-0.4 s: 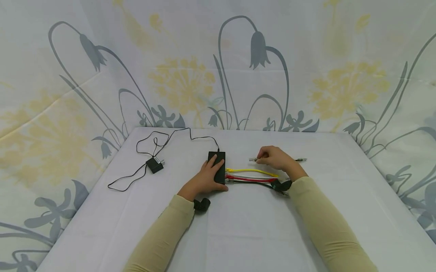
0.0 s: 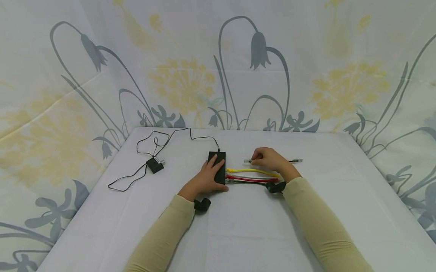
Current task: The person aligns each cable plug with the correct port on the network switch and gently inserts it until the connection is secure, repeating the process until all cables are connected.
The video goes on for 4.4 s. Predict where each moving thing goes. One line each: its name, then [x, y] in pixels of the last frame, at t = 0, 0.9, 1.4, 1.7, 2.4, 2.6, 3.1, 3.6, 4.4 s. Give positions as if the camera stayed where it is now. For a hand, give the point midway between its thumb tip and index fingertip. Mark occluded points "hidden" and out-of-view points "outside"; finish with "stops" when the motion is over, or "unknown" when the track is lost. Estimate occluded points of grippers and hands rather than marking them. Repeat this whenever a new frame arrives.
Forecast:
short black ethernet cable: [275, 161] [264, 163] [261, 164] [259, 164] [258, 164] [258, 164] [257, 165] [256, 165] hidden
right hand: [254, 162] [242, 163] [238, 165] [237, 166] stops

